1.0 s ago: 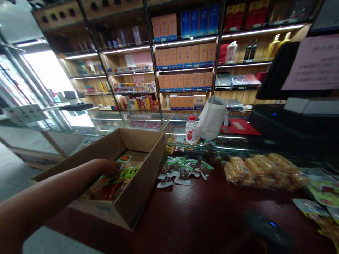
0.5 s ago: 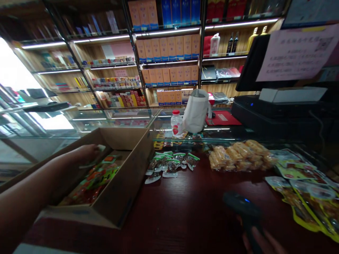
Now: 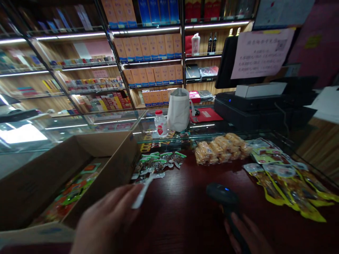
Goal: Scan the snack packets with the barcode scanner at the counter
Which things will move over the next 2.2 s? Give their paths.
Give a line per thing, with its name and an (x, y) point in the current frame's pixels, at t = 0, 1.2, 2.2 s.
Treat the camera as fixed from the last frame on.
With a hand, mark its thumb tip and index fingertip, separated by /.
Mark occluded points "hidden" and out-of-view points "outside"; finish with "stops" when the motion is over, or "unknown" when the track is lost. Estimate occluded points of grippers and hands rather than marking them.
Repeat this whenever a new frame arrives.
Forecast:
black handheld barcode scanner: hidden (227, 203) (235, 216)
small green-edged clear snack packet: hidden (170, 197) (189, 197)

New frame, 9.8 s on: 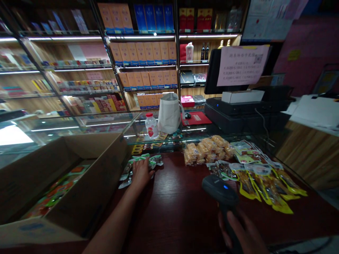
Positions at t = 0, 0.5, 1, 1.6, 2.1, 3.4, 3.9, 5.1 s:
black handheld barcode scanner: (224, 195) (199, 166) (197, 167) (198, 169) (196, 170) (210, 163) (257, 151) (205, 167)
small green-edged clear snack packet: hidden hidden (178, 183) (181, 180) (163, 166) (190, 172) (223, 168) hidden
left hand: (152, 171)/(149, 158) (153, 177)/(146, 164) (182, 194)/(173, 164) (182, 187)/(181, 181) (163, 169)/(161, 169) (187, 173)/(184, 173) (220, 161)/(224, 162) (170, 177)/(165, 174)
right hand: (228, 209)/(220, 223) (201, 170)/(197, 175) (191, 178)/(192, 174) (190, 185)/(192, 174) (192, 180)/(194, 183) (211, 172)/(207, 175) (265, 155)/(243, 152) (208, 171)/(202, 174)

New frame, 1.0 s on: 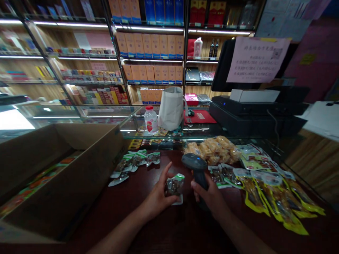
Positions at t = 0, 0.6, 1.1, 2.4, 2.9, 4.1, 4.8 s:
black handheld barcode scanner: (198, 169) (199, 172) (197, 173) (215, 167) (277, 158) (208, 171) (197, 173)
small green-edged clear snack packet: (175, 186) (180, 184) (160, 165) (187, 174) (226, 173) hidden (216, 177)
small green-edged clear snack packet: hidden hidden hidden hidden hidden (169, 175) (182, 196)
left hand: (178, 199)/(171, 164) (179, 191)/(179, 184) (159, 169)/(156, 168) (186, 176)/(182, 175) (225, 165)/(228, 167) (167, 177)/(161, 174) (182, 192)/(177, 183)
right hand: (191, 182)/(192, 177) (189, 190)/(192, 178) (192, 185)/(193, 188) (215, 179)/(209, 182) (288, 165)/(257, 158) (212, 177)/(204, 179) (190, 192)/(195, 182)

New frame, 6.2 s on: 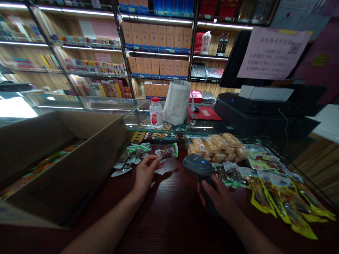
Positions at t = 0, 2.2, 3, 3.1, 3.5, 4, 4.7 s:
small green-edged clear snack packet: (166, 153) (226, 174) (226, 174) (226, 174) hidden hidden hidden
small green-edged clear snack packet: hidden hidden (158, 157) (183, 172) (193, 190) (192, 190) (172, 155)
left hand: (162, 158)/(159, 159) (189, 174)/(191, 169) (146, 161)/(153, 153) (164, 177)/(173, 171) (181, 199)/(184, 205) (180, 180)/(181, 180) (167, 162)/(162, 163)
right hand: (201, 180)/(200, 189) (208, 191)/(198, 187) (205, 184)/(196, 181) (205, 179)/(197, 177) (193, 191)/(193, 180) (197, 188)/(196, 176) (198, 179)/(199, 179)

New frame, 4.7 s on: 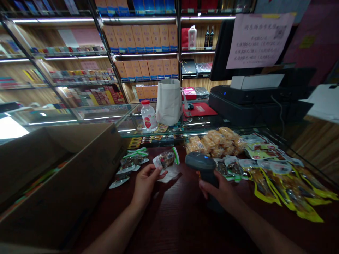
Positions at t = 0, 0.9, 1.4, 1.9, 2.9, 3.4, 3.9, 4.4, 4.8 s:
black handheld barcode scanner: (204, 169) (203, 172) (225, 160) (223, 160) (212, 170) (209, 170) (206, 171) (205, 172) (206, 169)
small green-edged clear snack packet: (166, 159) (168, 161) (185, 175) (199, 173) (196, 178) stops
small green-edged clear snack packet: hidden hidden hidden hidden hidden hidden hidden (120, 154) (170, 163)
left hand: (164, 167)/(161, 168) (164, 168)/(163, 170) (177, 171)/(178, 172) (193, 163)/(190, 162) (120, 164)/(120, 166) (131, 169)/(131, 171) (134, 169)/(131, 166) (117, 158)/(118, 158) (153, 176)/(156, 174)
right hand: (198, 180)/(199, 179) (202, 179)/(200, 186) (233, 157)/(215, 163) (230, 159)/(213, 166) (218, 165)/(207, 175) (213, 167)/(198, 171) (210, 169)/(198, 172) (209, 170)/(200, 178) (207, 171)/(199, 172)

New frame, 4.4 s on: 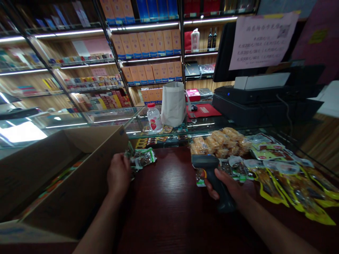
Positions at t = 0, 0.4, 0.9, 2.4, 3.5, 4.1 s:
black handheld barcode scanner: (209, 170) (210, 167) (209, 166) (204, 172) (214, 174) (213, 176)
small green-edged clear snack packet: (129, 153) (175, 162) (195, 183) (171, 161) (204, 156) hidden
left hand: (126, 157)/(127, 157) (160, 173)/(162, 172) (178, 191)/(185, 192) (169, 168)/(166, 174) (206, 159)/(201, 162) unknown
right hand: (213, 168)/(204, 176) (211, 169)/(203, 171) (203, 180)/(202, 172) (203, 176)/(203, 183) (224, 176)/(205, 182) (225, 183)/(205, 187)

